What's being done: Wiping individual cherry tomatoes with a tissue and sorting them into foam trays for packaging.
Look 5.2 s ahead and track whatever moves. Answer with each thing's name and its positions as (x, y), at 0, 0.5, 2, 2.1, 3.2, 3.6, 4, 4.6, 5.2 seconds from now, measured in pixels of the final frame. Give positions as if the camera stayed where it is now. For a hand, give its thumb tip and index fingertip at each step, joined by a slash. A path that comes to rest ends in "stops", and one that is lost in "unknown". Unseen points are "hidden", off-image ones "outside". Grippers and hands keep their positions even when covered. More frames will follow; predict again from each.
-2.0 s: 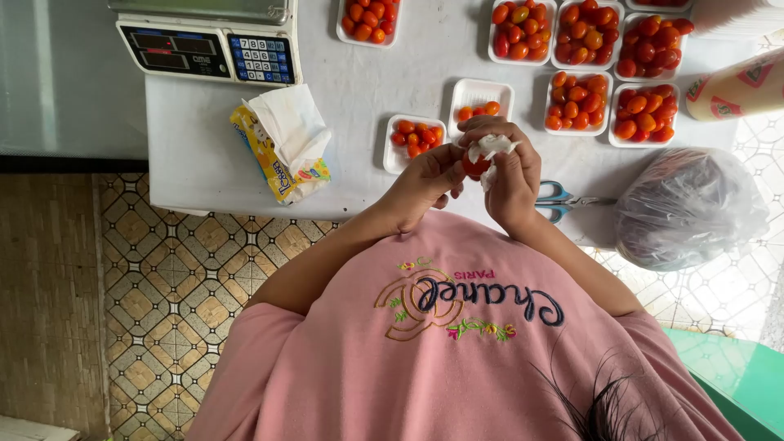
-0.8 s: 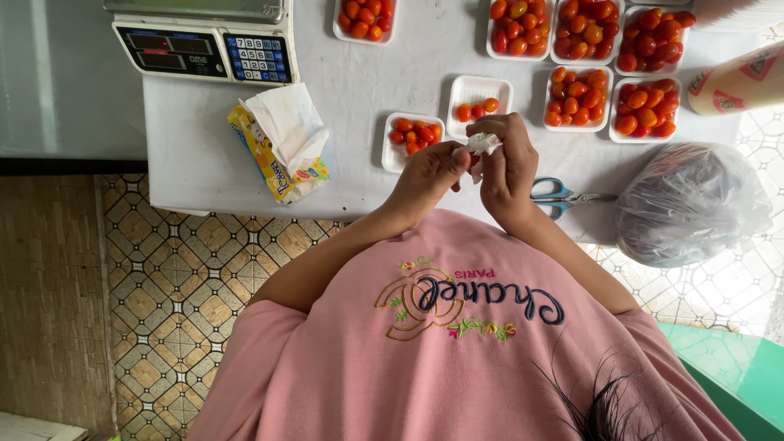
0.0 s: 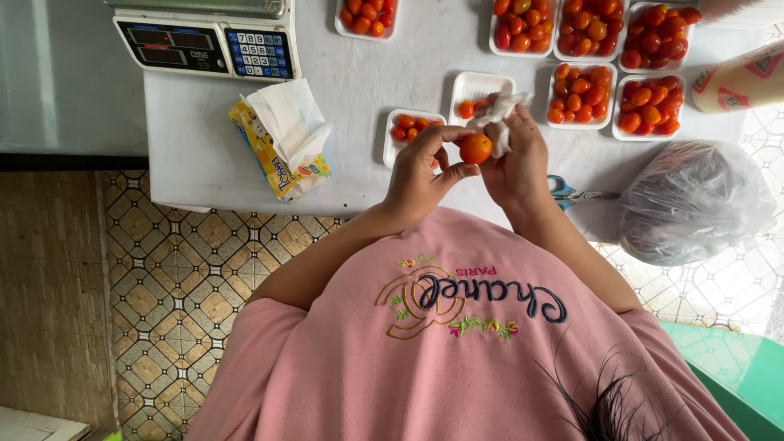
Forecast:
crumpled white tissue: (499, 116) (466, 152) (481, 162) (475, 168) (482, 109) (451, 124) (452, 112) (462, 113) (454, 123)
large orange-red cherry tomato: (475, 148) (473, 136) (439, 129) (437, 141) (480, 96) (494, 81) stops
left hand: (480, 168)/(468, 133) (475, 165)/(460, 108) (445, 142)/(432, 112) (445, 156)/(437, 125) (419, 144)/(405, 149) (438, 131)/(439, 134) (449, 128)/(447, 119) (463, 146)/(457, 134) (452, 135)/(444, 132)
right hand: (506, 110)/(496, 104) (501, 112)/(454, 128) (482, 129)/(480, 139) (464, 149)/(463, 145) (493, 95)/(473, 86) (462, 132)/(466, 101) (464, 120)/(452, 99) (472, 114)/(453, 94) (465, 121)/(452, 106)

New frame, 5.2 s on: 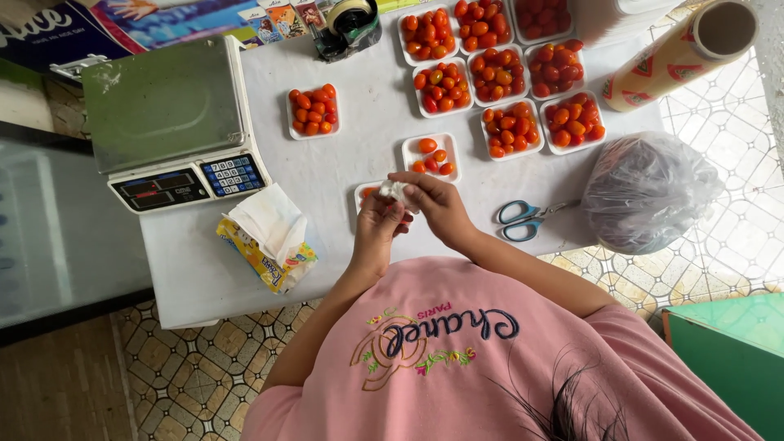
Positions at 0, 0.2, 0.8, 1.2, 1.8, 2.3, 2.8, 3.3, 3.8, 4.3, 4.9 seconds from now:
crumpled white tissue: (398, 192) (398, 191) (388, 196) (389, 201) (390, 197) (387, 199) (380, 210) (381, 210) (380, 218) (388, 217) (390, 208)
left hand: (401, 201)/(396, 200) (400, 199)/(394, 197) (378, 191)/(390, 201) (390, 196)/(398, 207) (383, 195)/(390, 202) (382, 197)/(387, 201) (395, 211)/(394, 211) (381, 210)/(387, 213) (376, 211)/(392, 212) (392, 212)/(394, 219) (384, 206)/(387, 213)
right hand: (406, 188)/(392, 179) (406, 188)/(394, 177) (401, 203)/(392, 186) (399, 208)/(388, 193) (400, 204)/(388, 188) (397, 206)/(385, 189) (394, 214)/(380, 202) (393, 217)/(380, 204) (389, 227)/(377, 212) (395, 219)/(385, 207) (397, 214)/(389, 201)

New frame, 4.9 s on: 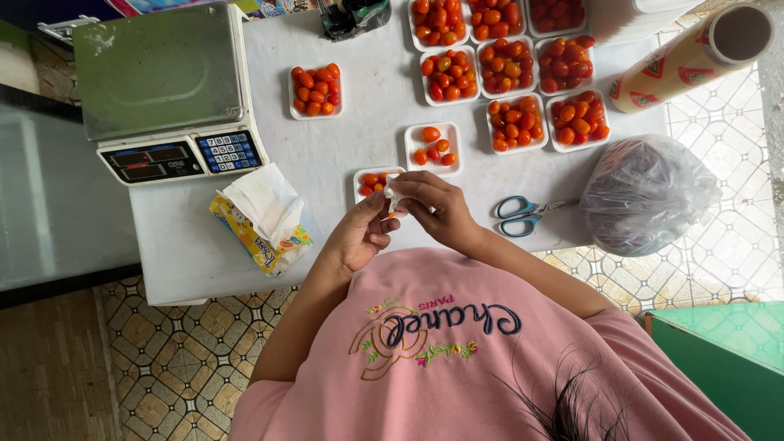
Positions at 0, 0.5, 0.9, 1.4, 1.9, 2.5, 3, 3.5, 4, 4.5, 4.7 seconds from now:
crumpled white tissue: (392, 192) (396, 193) (387, 206) (392, 206) (411, 184) (433, 225) (429, 146) (430, 180) (375, 188) (383, 180) (384, 186)
small red cherry tomato: (387, 203) (386, 203) (394, 204) (403, 205) (411, 206) (404, 203) (417, 145) stops
left hand: (385, 191)/(388, 198) (383, 193)/(385, 199) (394, 201)/(395, 203) (398, 202)/(402, 204) (414, 210)/(399, 183) (410, 210)/(409, 195) (355, 209)/(359, 197) (380, 194)/(374, 184) (392, 197)/(391, 197) stops
right hand: (399, 199)/(392, 185) (403, 199)/(395, 187) (398, 207)/(386, 197) (401, 204)/(390, 195) (416, 187)/(409, 176) (410, 206)/(411, 207) (423, 152)/(423, 146) (431, 169)/(428, 161) (384, 190)/(373, 179) (392, 195)/(381, 181) (398, 187)/(385, 177)

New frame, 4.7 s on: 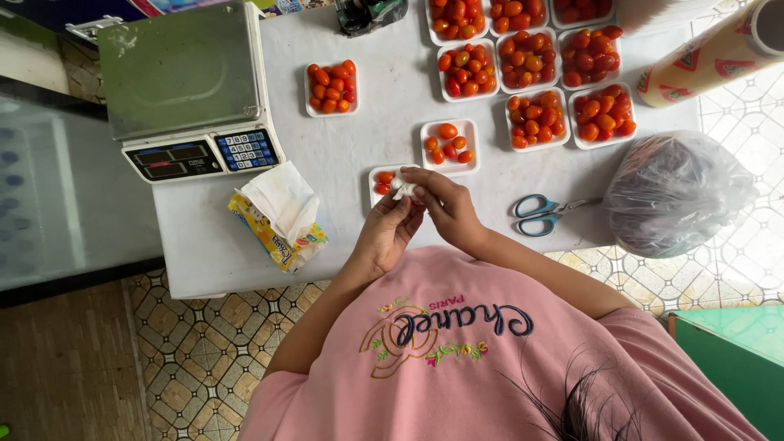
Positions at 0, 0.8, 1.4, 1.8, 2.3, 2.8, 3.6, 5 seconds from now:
crumpled white tissue: (402, 186) (406, 193) (413, 191) (412, 192) (408, 189) (400, 199) (410, 197) (402, 213)
right hand: (416, 187)/(403, 177) (418, 192)/(403, 183) (418, 194)/(408, 183) (412, 197)/(405, 183) (421, 189)/(405, 177) (413, 204)/(400, 191) (424, 195)/(408, 183) (416, 211)/(400, 206)

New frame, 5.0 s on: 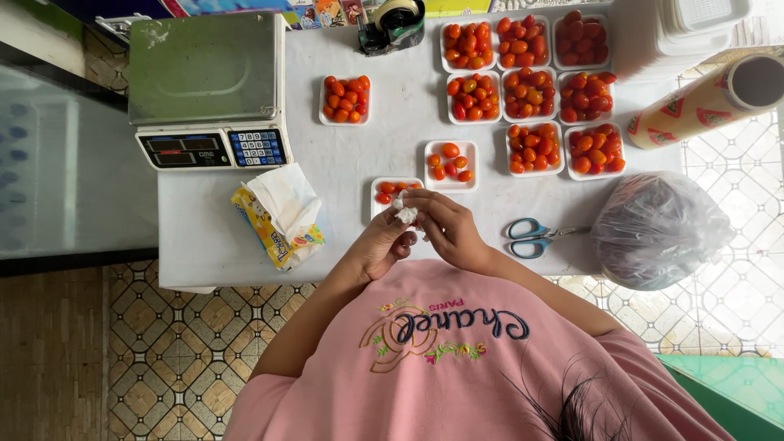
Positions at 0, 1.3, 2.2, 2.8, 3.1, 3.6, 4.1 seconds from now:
crumpled white tissue: (405, 212) (410, 206) (407, 205) (410, 205) (406, 214) (412, 200) (451, 198)
right hand: (419, 211)/(404, 205) (424, 208)/(410, 196) (421, 209)/(410, 196) (427, 207)/(414, 194) (419, 215)/(408, 201) (427, 203)/(415, 195) (468, 178)/(467, 188)

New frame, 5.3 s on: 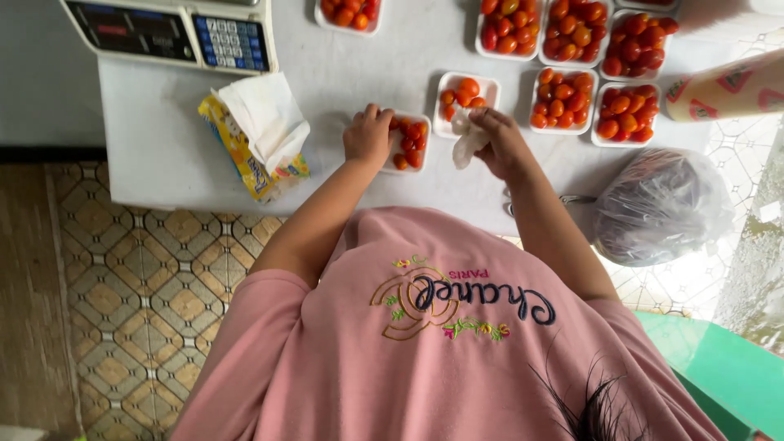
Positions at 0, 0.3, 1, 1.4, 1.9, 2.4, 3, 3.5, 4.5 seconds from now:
crumpled white tissue: (467, 138) (464, 131) (423, 130) (425, 139) (435, 142) (432, 149) (444, 145) (430, 157) (444, 143)
left hand: (390, 136)/(389, 116) (392, 134)/(385, 121) (425, 144)/(429, 144) (433, 146)/(432, 150) (441, 148)/(444, 158) (443, 159)/(437, 160) (447, 162)/(444, 159) (435, 163)/(436, 166) (436, 160)/(442, 159)
right hand: (472, 110)/(468, 111) (472, 129)/(469, 112) (448, 141)/(433, 120) (442, 149)/(431, 129) (454, 147)/(446, 131) (456, 155)/(438, 145) (462, 155)/(440, 136) (458, 163)/(439, 144) (467, 155)/(448, 131)

